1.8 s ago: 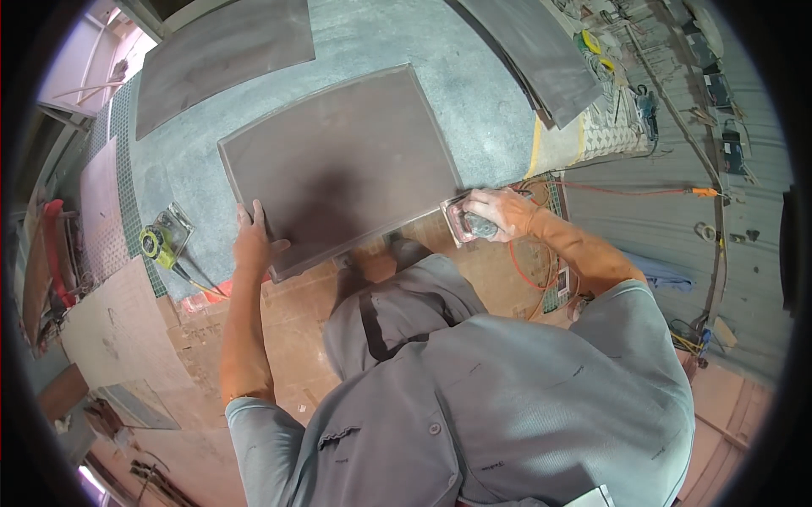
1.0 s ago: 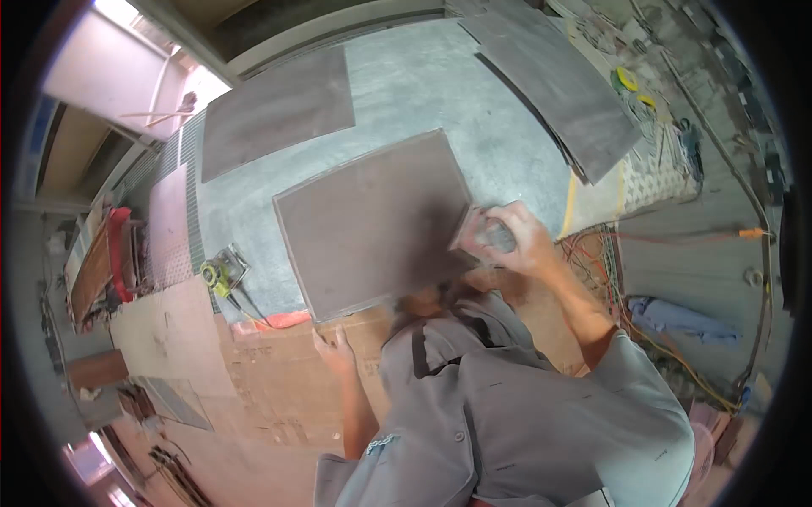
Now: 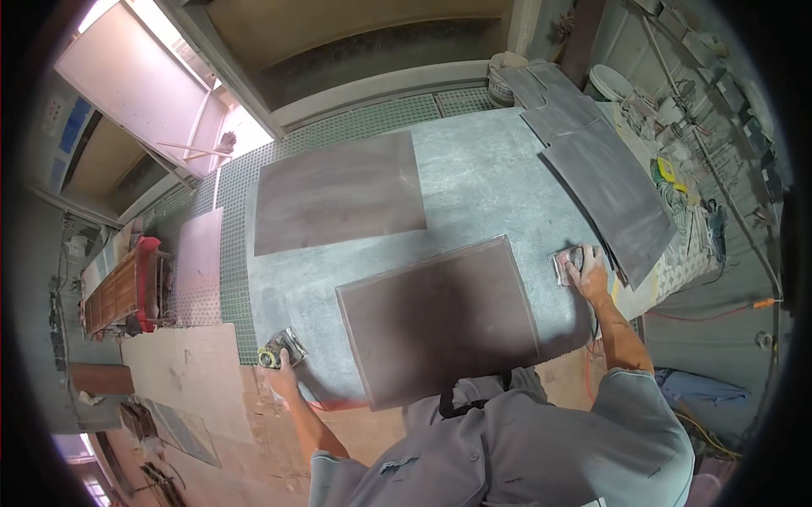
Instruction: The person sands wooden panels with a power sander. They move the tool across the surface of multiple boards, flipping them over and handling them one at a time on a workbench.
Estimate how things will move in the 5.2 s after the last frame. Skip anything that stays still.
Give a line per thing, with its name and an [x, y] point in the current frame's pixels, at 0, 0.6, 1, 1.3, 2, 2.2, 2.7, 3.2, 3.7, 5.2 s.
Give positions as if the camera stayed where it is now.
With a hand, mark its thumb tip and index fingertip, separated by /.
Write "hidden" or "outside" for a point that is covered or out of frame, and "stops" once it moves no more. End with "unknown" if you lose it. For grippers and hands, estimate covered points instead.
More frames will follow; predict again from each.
red and gray power sander: [571, 265] [516, 259] [369, 293] [344, 299] [424, 285] [356, 324] [410, 317] [492, 305] [351, 365] [397, 389]
left hand: [284, 350]/[263, 358] [368, 360]/[324, 351] [377, 362]/[331, 353] [373, 361]/[328, 350] [372, 362]/[327, 353] [344, 346]/[323, 338] [405, 294]/[409, 292] [505, 283]/[506, 282] [329, 360]/[340, 360] [385, 391]/[391, 390]
right hand: [571, 266]/[581, 246] [520, 259]/[525, 234] [366, 305]/[355, 286] [345, 310]/[338, 297] [427, 295]/[417, 276] [360, 340]/[347, 323] [416, 329]/[411, 310] [499, 318]/[494, 298] [354, 383]/[345, 372] [400, 411]/[388, 398]

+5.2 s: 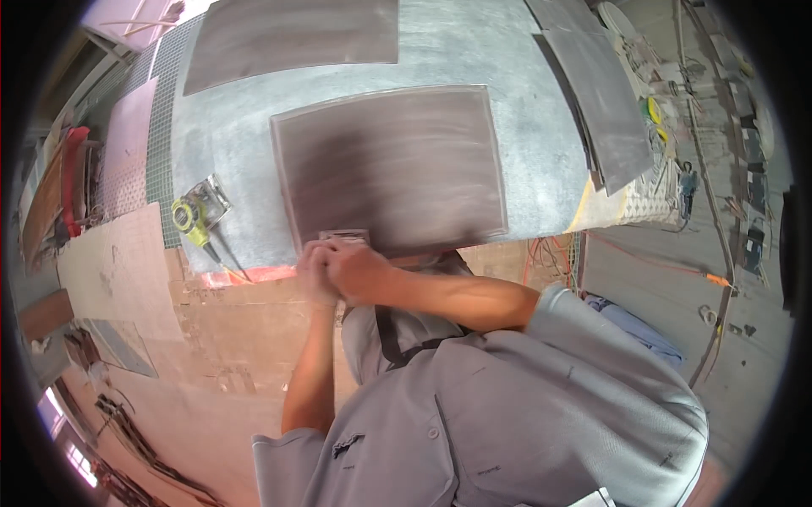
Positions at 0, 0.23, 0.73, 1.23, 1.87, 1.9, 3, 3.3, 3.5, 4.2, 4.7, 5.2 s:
red and gray power sander: [340, 251] [434, 235] [451, 192] [288, 255] [522, 186] [535, 186] [576, 182] [571, 171] [558, 155] [532, 142] stops
lime green power sander: [199, 209] [199, 209] [199, 209] [199, 209] [199, 209] [199, 209] [202, 204] [199, 209] [215, 252] [432, 178] [466, 103] [258, 130]
left hand: [325, 252]/[332, 252] [444, 222]/[442, 223] [462, 170]/[462, 171] [270, 257]/[276, 259] [498, 177]/[491, 164] [485, 182]/[475, 166] [196, 203]/[187, 204] [194, 211]/[188, 211] [222, 243]/[198, 240] [373, 224]/[363, 200] [312, 231]/[253, 201] [311, 229]/[254, 203]
right hand: [342, 281]/[329, 262] [436, 265]/[432, 239] [458, 211]/[456, 193] [291, 285]/[278, 269] [523, 192]/[531, 171] [534, 192]/[544, 173] [578, 179]/[598, 166] [573, 168]/[597, 153] [556, 150]/[581, 130] [445, 170]/[457, 144] [461, 95]/[477, 79] [257, 146]/[263, 120]

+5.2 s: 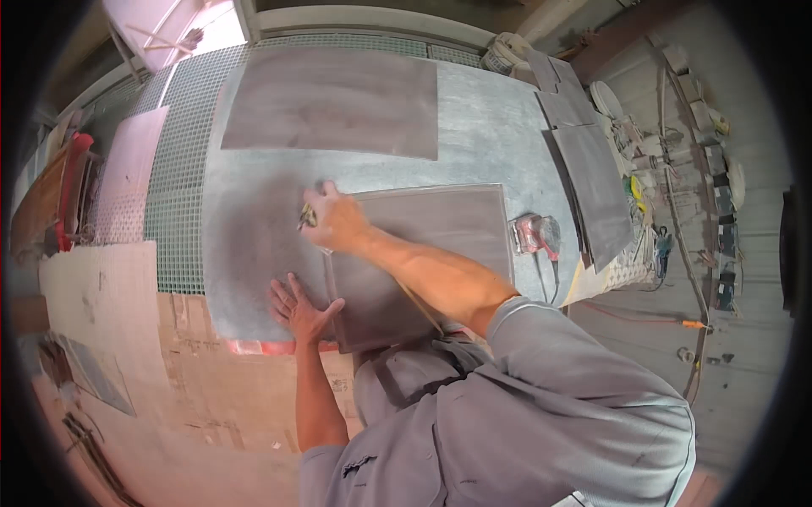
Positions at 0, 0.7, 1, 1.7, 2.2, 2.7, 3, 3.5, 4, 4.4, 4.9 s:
lime green power sander: [315, 213] [486, 203] [370, 232] [487, 236] [368, 280] [444, 279] [506, 274] [360, 339] [492, 308] [512, 297] [526, 318]
left hand: [344, 307]/[286, 276] [331, 306]/[278, 280] [318, 293]/[285, 277] [337, 304]/[280, 274] [311, 284]/[286, 271] [331, 299]/[278, 270] [334, 300]/[280, 270] [318, 282]/[282, 266] [383, 337]/[369, 292] [393, 329]/[417, 300] [386, 333]/[415, 306]
right hand: [309, 228]/[314, 202] [486, 198]/[497, 184] [366, 243]/[371, 217] [490, 234]/[502, 221] [370, 294]/[372, 266] [440, 286]/[453, 263] [507, 272]/[521, 259] [346, 359]/[343, 339] [490, 313]/[505, 297] [512, 298]/[526, 286] [534, 329]/[546, 320]

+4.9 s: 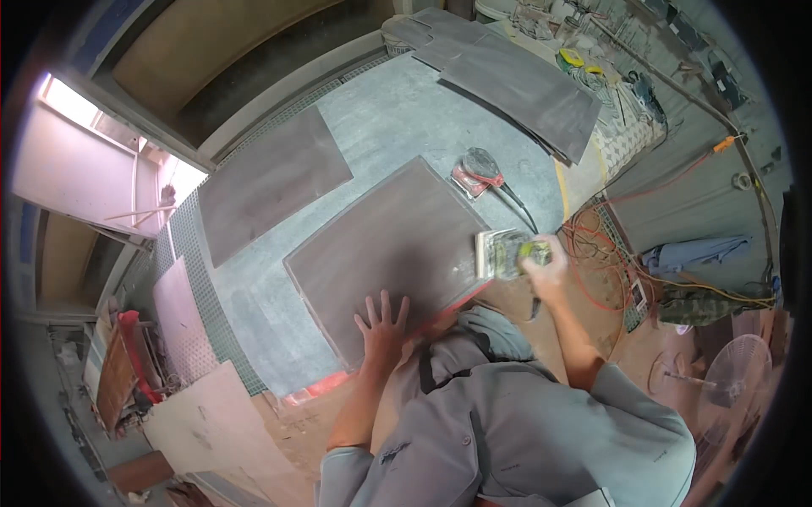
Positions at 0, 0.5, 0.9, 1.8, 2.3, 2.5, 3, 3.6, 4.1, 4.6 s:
brown rectangular wooden panel: [391, 260] [335, 193] [374, 273] [367, 274] stops
lime green power sander: [510, 255] [561, 283] [526, 294] [418, 199] [286, 252] [260, 278] [383, 187] [287, 282] [335, 257] [377, 240]
left hand: [394, 336]/[403, 301] [294, 204]/[252, 225] [334, 237]/[317, 222] [322, 330]/[280, 331] [326, 331]/[280, 332] [321, 328]/[279, 330] [314, 335]/[277, 336] [302, 329]/[282, 331] [317, 336]/[276, 334] [319, 335]/[280, 335]
right hand: [527, 261]/[536, 245] [577, 287]/[585, 279] [538, 301]/[548, 282] [414, 194]/[423, 175] [282, 254]/[279, 232] [259, 285]/[253, 268] [376, 186]/[383, 166] [290, 286]/[279, 266] [339, 258]/[331, 235] [381, 243]/[376, 221]

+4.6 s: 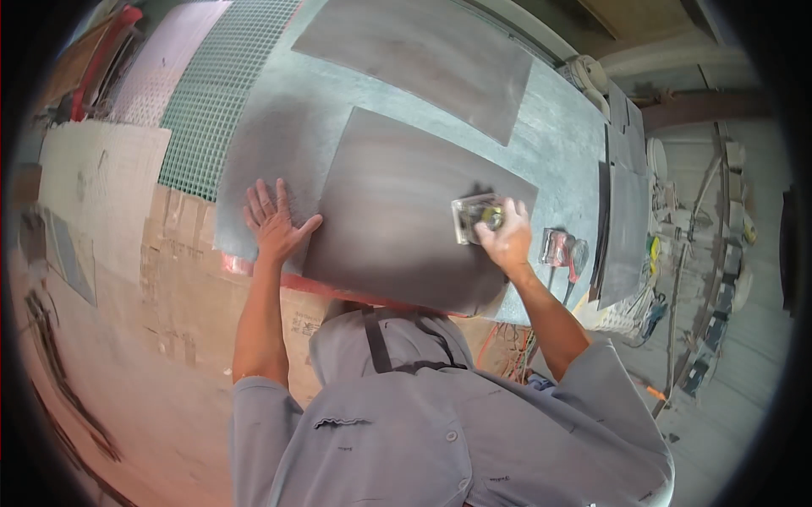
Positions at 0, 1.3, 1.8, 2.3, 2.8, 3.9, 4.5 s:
lime green power sander: [480, 218] [441, 264] [303, 271] [439, 304] [508, 270] [518, 226] [539, 293]
left hand: [318, 221]/[277, 180] [323, 221]/[281, 175] [307, 190]/[288, 171] [313, 220]/[273, 172] [306, 218]/[270, 172] [387, 283]/[417, 255] [392, 288]/[417, 256]
right hand: [480, 224]/[495, 206] [447, 280]/[454, 256] [311, 293]/[302, 267] [434, 320]/[449, 300] [510, 270]/[526, 263] [519, 227]/[534, 215] [541, 301]/[556, 294]

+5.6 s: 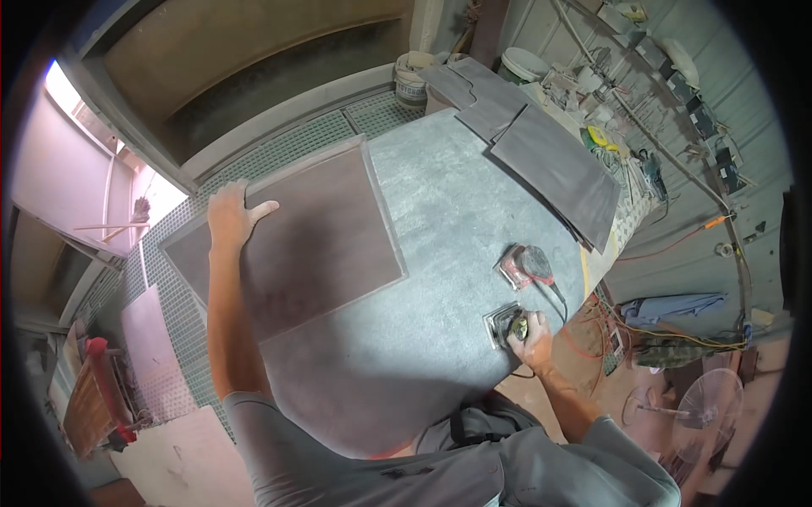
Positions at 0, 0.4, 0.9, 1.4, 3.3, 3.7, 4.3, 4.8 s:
lime green power sander: [507, 327] [507, 326] [495, 324] [479, 324] [438, 351] [435, 353] [349, 363] [351, 361]
left hand: [276, 205]/[244, 187] [357, 296]/[332, 251] [357, 282]/[332, 251] [451, 364]/[423, 348] [290, 346]/[263, 356] [286, 326]/[255, 341] [293, 360]/[270, 361] [309, 327]/[279, 334]
right hand: [514, 334]/[525, 316] [513, 335]/[523, 318] [499, 333]/[510, 313] [476, 329]/[482, 308] [446, 362]/[447, 333] [443, 363]/[443, 338] [359, 382]/[341, 352] [358, 379]/[345, 351]

